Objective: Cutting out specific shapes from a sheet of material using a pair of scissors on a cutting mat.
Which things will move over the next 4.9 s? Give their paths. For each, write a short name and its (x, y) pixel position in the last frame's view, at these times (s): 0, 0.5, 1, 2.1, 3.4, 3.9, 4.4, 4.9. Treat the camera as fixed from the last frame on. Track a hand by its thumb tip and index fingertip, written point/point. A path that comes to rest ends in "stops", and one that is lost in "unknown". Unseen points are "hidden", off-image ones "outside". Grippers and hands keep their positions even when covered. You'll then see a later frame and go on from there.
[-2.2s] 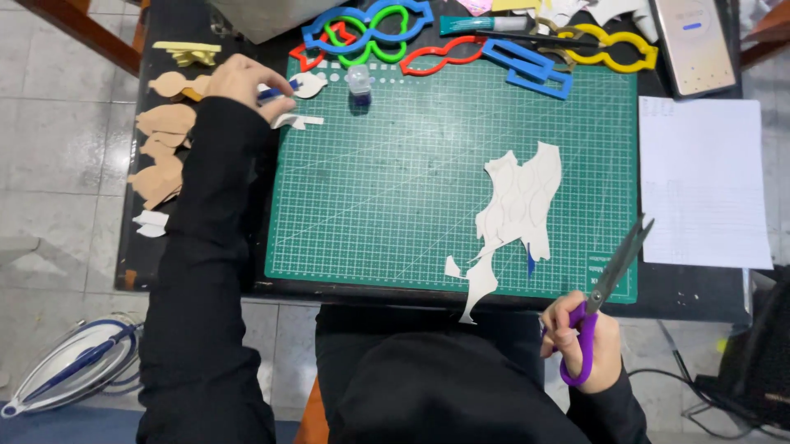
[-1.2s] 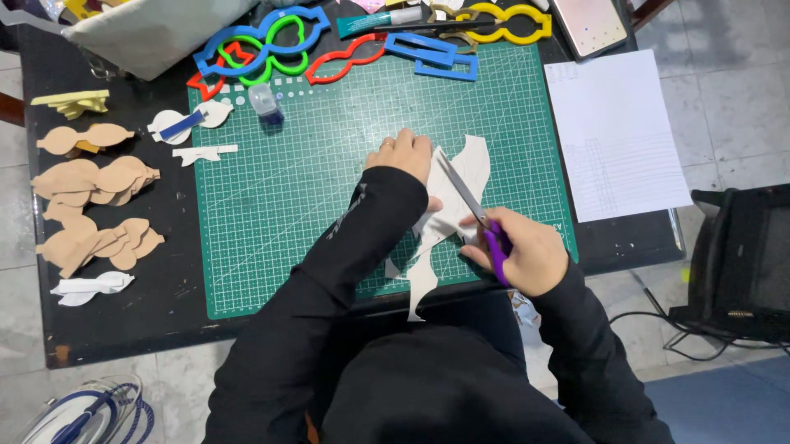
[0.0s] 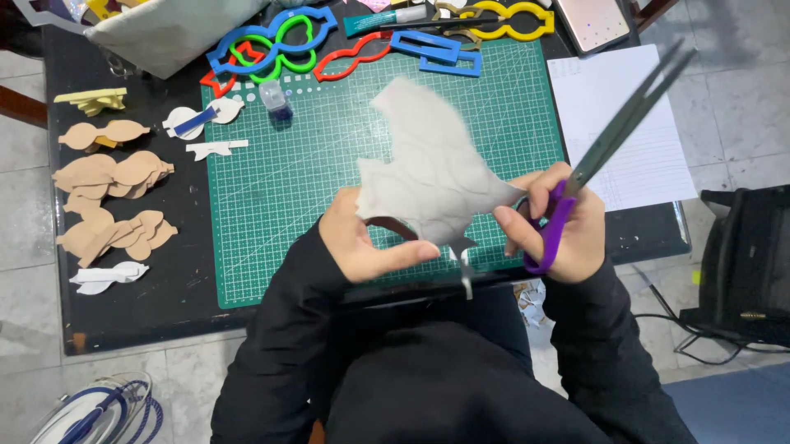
purple-handled scissors: (571, 187) (470, 154) (467, 267) (454, 305) (457, 282) (505, 265) (475, 256) (503, 227)
large white sheet with traced outlines: (432, 170) (258, 216) (236, 220) (361, 211) (390, 224) (377, 198) (348, 183) (412, 195)
long blue-and-white offcut: hidden hidden hidden hidden hidden (470, 225) (444, 242) hidden
left hand: (435, 251)/(425, 212) (263, 241)/(291, 237) (265, 232)/(279, 243) (401, 221)/(416, 205) (423, 234)/(446, 233) (428, 219)/(418, 242) (375, 216)/(363, 202) (423, 251)/(404, 237)
right hand: (500, 211)/(535, 214) (463, 172)/(441, 204) (485, 296)/(482, 314) (452, 360)/(451, 343) (435, 320)/(454, 321) (488, 301)/(482, 308) (455, 280)/(478, 273) (444, 250)/(471, 257)

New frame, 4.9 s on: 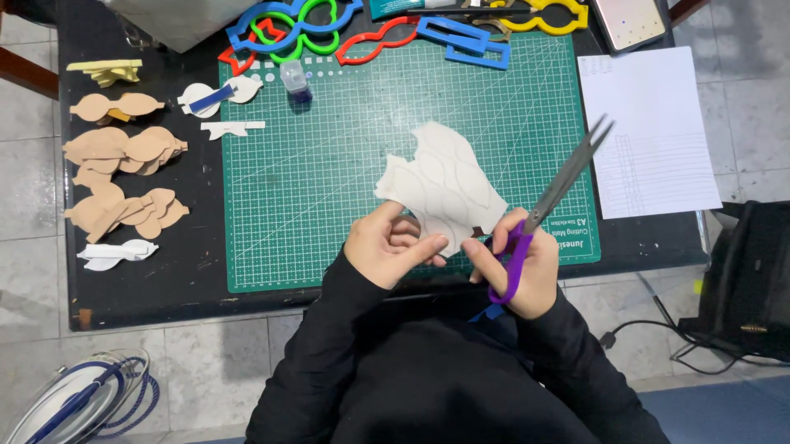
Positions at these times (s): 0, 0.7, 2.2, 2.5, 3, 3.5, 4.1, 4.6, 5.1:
purple-handled scissors: (530, 224) (501, 306) (481, 283) (481, 283) (483, 284) stops
large white sheet with traced outlines: (442, 185) (432, 170) (457, 183) (456, 182) (455, 183) (452, 181) (455, 179) (458, 186) (460, 185)
left hand: (445, 244)/(424, 228) (438, 227)/(424, 179) (450, 250)/(435, 198) (453, 252)/(438, 205) (449, 251)/(434, 200) (469, 251)/(414, 251) (471, 252)/(415, 254) (468, 246)/(413, 246) (467, 253)/(441, 228)
right hand: (466, 244)/(493, 253) (509, 372)/(507, 351) (471, 347)/(474, 318) (472, 344)/(476, 318) (469, 340)/(477, 319) (470, 332)/(472, 318) (477, 331)/(474, 322) stops

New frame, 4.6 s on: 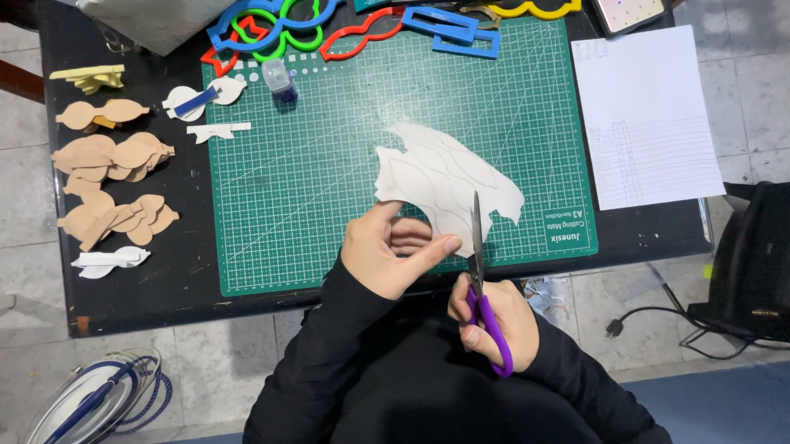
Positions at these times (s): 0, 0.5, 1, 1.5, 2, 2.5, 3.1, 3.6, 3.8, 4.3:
large white sheet with traced outlines: (447, 181) (450, 179) (452, 181) (460, 187) (459, 190) (466, 197) (467, 201) (470, 211) (471, 211) (476, 215)
left hand: (459, 243)/(403, 244) (459, 250)/(433, 224) (456, 253)/(426, 235) (460, 257)/(437, 184) (456, 260)/(436, 182) (458, 259)/(445, 199) (455, 264)/(441, 186) (453, 262)/(437, 189) (454, 260)/(442, 189) (455, 264)/(452, 194)
right hand: (465, 331)/(469, 321) (467, 333)/(473, 319) (471, 337)/(477, 326) (470, 337)/(473, 321) (471, 340)/(480, 328) (472, 341)/(474, 324) (474, 344)/(487, 329) (477, 345)/(479, 325) (478, 345)/(483, 325) (485, 345)/(496, 329)

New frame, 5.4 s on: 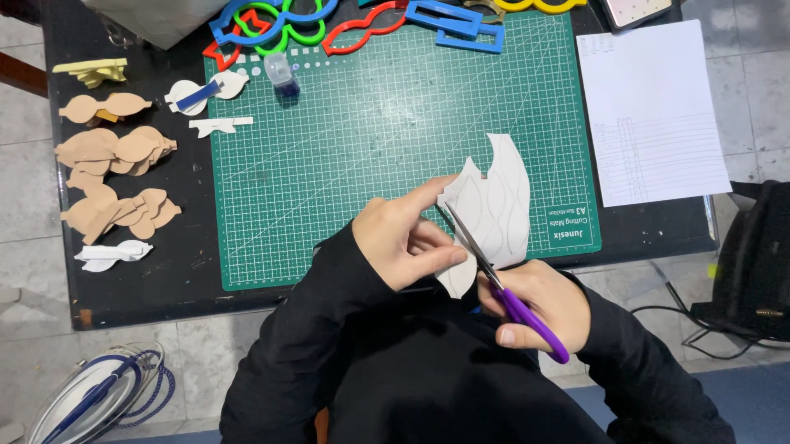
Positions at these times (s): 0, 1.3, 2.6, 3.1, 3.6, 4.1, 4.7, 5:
large white sheet with traced outlines: (488, 212) (484, 205) (485, 202) (489, 198) (495, 192) (494, 189) (503, 195) (500, 194)
left hand: (462, 255)/(467, 179) (464, 229)/(457, 232) (468, 242)/(461, 248) (466, 221)/(458, 223) (467, 228)/(467, 218) (466, 224)/(466, 219) (470, 231)/(469, 231) (468, 230)/(466, 234)
right hand: (491, 342)/(504, 318) (462, 322)/(481, 309) (466, 320)/(475, 314) (463, 316)/(472, 310) (468, 316)/(467, 302) (469, 313)/(469, 306) (480, 317)/(475, 306) (480, 317)/(479, 311)

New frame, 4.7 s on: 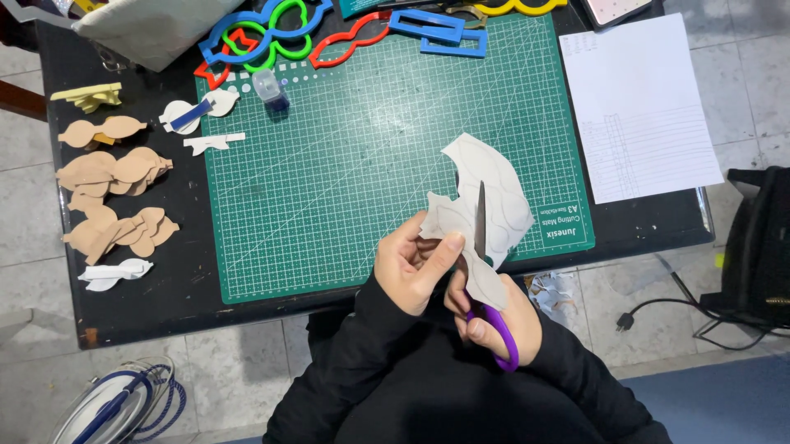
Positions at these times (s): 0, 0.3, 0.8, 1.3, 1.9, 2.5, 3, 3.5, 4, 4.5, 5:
purple-handled scissors: (480, 274) (480, 274) (480, 272) (481, 272) (485, 274) (488, 279) stops
large white sheet with traced outlines: (489, 201) (486, 200) (493, 199) (496, 208) (502, 213) (512, 225) (511, 221) (519, 236) (520, 241) (524, 248) (521, 250)
left hand: (458, 238)/(458, 238) (455, 238)/(455, 241) (454, 236)/(452, 246) (455, 238)/(437, 260) (460, 245)/(449, 263) (463, 250)/(433, 275) (463, 242)/(454, 262) (466, 252)/(449, 279) (465, 255)/(454, 275) (468, 257)/(461, 279) (465, 257)/(465, 274)
right hand: (468, 326)/(468, 313) (469, 325)/(472, 317) (472, 327)/(475, 324) (475, 328)/(484, 329) (480, 329)/(483, 332) (483, 333)/(489, 329) (484, 333)/(493, 330) (485, 340)/(489, 327) (487, 345)/(501, 330) (490, 343)/(490, 327) (485, 346)/(499, 328)

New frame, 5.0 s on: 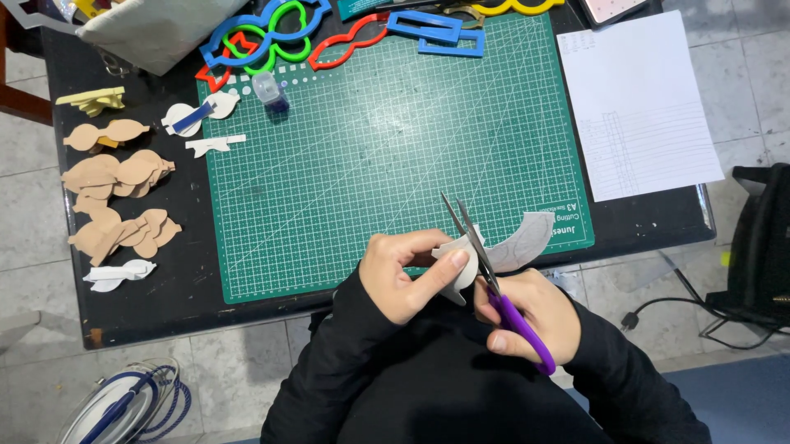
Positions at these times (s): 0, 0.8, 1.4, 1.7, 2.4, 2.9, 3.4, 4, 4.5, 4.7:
purple-handled scissors: (491, 280) (486, 278) (488, 273) (495, 268) (504, 253) (519, 136) (543, 157) (519, 242) (483, 261) (484, 259)
large white sheet with traced outlines: (520, 245) (527, 240) (521, 232) (513, 246) (502, 245) (452, 214) stops
left hand: (464, 253)/(465, 271) (474, 254)/(444, 281) (467, 246)/(454, 270) (456, 238)/(446, 254) (451, 223)/(438, 233) (457, 186)/(439, 185) (443, 209)/(443, 217) (446, 199)/(446, 198) (455, 217)/(454, 220) (459, 221)/(458, 223)
right hand: (484, 343)/(499, 325) (475, 331)/(473, 320) (478, 329)/(482, 316) (493, 336)/(502, 310) (492, 310)/(517, 292) (481, 186)/(483, 176) (490, 196)/(486, 190) (491, 292)/(487, 277) (457, 326)/(469, 291) (457, 326)/(470, 292)

